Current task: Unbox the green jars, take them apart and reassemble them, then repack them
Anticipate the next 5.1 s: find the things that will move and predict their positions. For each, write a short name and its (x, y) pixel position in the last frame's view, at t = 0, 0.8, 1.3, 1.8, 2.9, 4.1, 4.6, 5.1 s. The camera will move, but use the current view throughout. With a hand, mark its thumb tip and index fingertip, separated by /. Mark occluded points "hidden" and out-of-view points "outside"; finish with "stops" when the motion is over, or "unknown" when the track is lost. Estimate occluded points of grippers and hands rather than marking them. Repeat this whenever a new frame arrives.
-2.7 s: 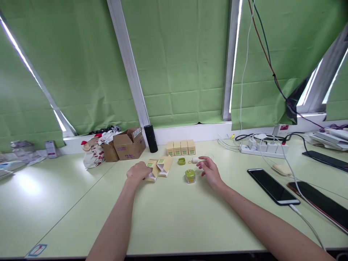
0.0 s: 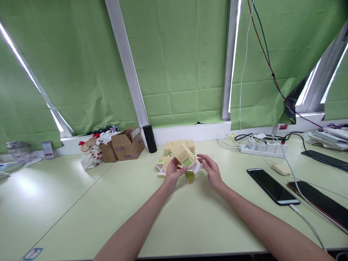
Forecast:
small yellow carton with green label: (184, 157) (191, 170) (190, 172) (189, 168) (186, 157) (190, 162) stops
left hand: (188, 166)/(185, 157) (184, 170)/(185, 167) (183, 171)/(183, 170) (192, 175)/(185, 164) (183, 163)/(182, 155) (188, 169)/(186, 158) stops
right hand: (202, 159)/(197, 157) (198, 170)/(194, 158) (200, 170)/(192, 160) (198, 170)/(195, 157) (197, 169)/(194, 157) (197, 165)/(193, 157) (197, 167)/(193, 158) (196, 168)/(193, 158)

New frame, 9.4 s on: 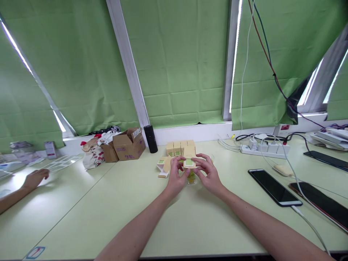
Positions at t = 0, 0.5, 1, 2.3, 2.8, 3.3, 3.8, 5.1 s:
small yellow carton with green label: (189, 163) (189, 162) (187, 162) (178, 160) (188, 173) (188, 174) (189, 173) (193, 178)
green jar: (191, 178) (191, 178) (191, 178) (190, 176) (198, 170) (198, 169) (199, 169) (200, 156)
left hand: (190, 168)/(185, 161) (189, 168)/(185, 161) (189, 168)/(185, 160) (180, 164)/(174, 158) (186, 179)/(186, 167) (185, 167)/(181, 165) (184, 166)/(183, 163) (183, 175)/(186, 165)
right hand: (195, 169)/(192, 160) (195, 168)/(192, 161) (193, 169)/(191, 159) (194, 180)/(189, 169) (202, 173)/(199, 166) (202, 173)/(199, 166) (203, 173)/(199, 166) (203, 157)/(203, 151)

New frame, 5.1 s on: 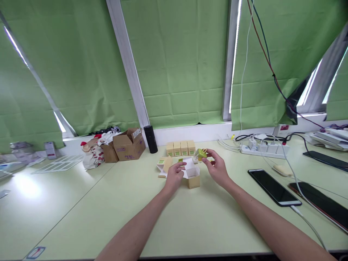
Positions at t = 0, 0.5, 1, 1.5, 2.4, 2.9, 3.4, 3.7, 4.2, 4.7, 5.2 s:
green jar: (200, 156) (195, 160) (194, 163) (193, 169) (192, 174) stops
left hand: (183, 175)/(186, 165) (183, 176)/(188, 165) (183, 176)/(188, 165) (184, 176)/(188, 165) (183, 176)/(188, 166) (184, 176)/(188, 165) (184, 175)/(188, 165) (184, 176)/(188, 165) (184, 174)/(188, 165) (185, 170)/(188, 165) (190, 171)/(188, 165)
right hand: (203, 158)/(203, 151) (199, 164)/(196, 156) (198, 166)/(195, 160) (198, 171)/(193, 164) (195, 174)/(193, 173) (195, 171)/(194, 174) (194, 172)/(193, 175) (195, 173)/(193, 176) (200, 167)/(194, 168) (204, 167)/(198, 162) (203, 169)/(199, 161)

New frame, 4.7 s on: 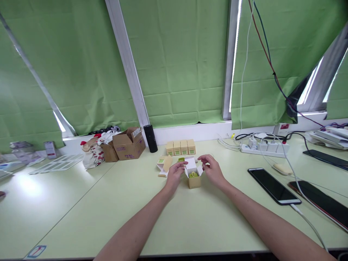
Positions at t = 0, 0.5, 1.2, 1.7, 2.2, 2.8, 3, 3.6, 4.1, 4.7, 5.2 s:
left hand: (185, 169)/(188, 164) (190, 170)/(188, 164) (193, 171)/(188, 165) stops
right hand: (204, 166)/(198, 161) (203, 167)/(199, 160) (202, 168)/(199, 160) (202, 169)/(198, 160) (198, 169)/(197, 160) (194, 169)/(195, 163) (194, 170)/(195, 163) (193, 171)/(194, 164) (194, 170)/(195, 164) stops

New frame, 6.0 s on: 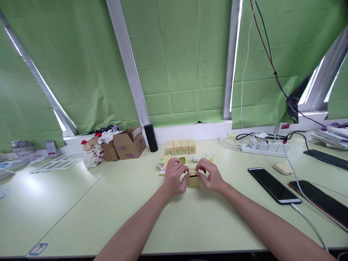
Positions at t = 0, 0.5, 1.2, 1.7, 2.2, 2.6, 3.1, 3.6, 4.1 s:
small yellow carton with green label: (194, 179) (194, 179) (194, 179) (194, 179) (194, 177) (193, 173) stops
left hand: (189, 176)/(190, 175) (187, 175)/(189, 177) (188, 178)/(188, 180) (188, 179)/(188, 181) (183, 170)/(187, 170) (180, 169)/(185, 169) (183, 171)/(186, 172) (182, 173)/(184, 174) (181, 172)/(183, 173)
right hand: (197, 174)/(198, 174) (200, 175)/(199, 175) (199, 177)/(200, 177) (199, 178)/(202, 179) (200, 177)/(200, 172) (202, 171)/(204, 169) (203, 171)/(202, 169) (206, 176)/(205, 175) (197, 178)/(196, 163)

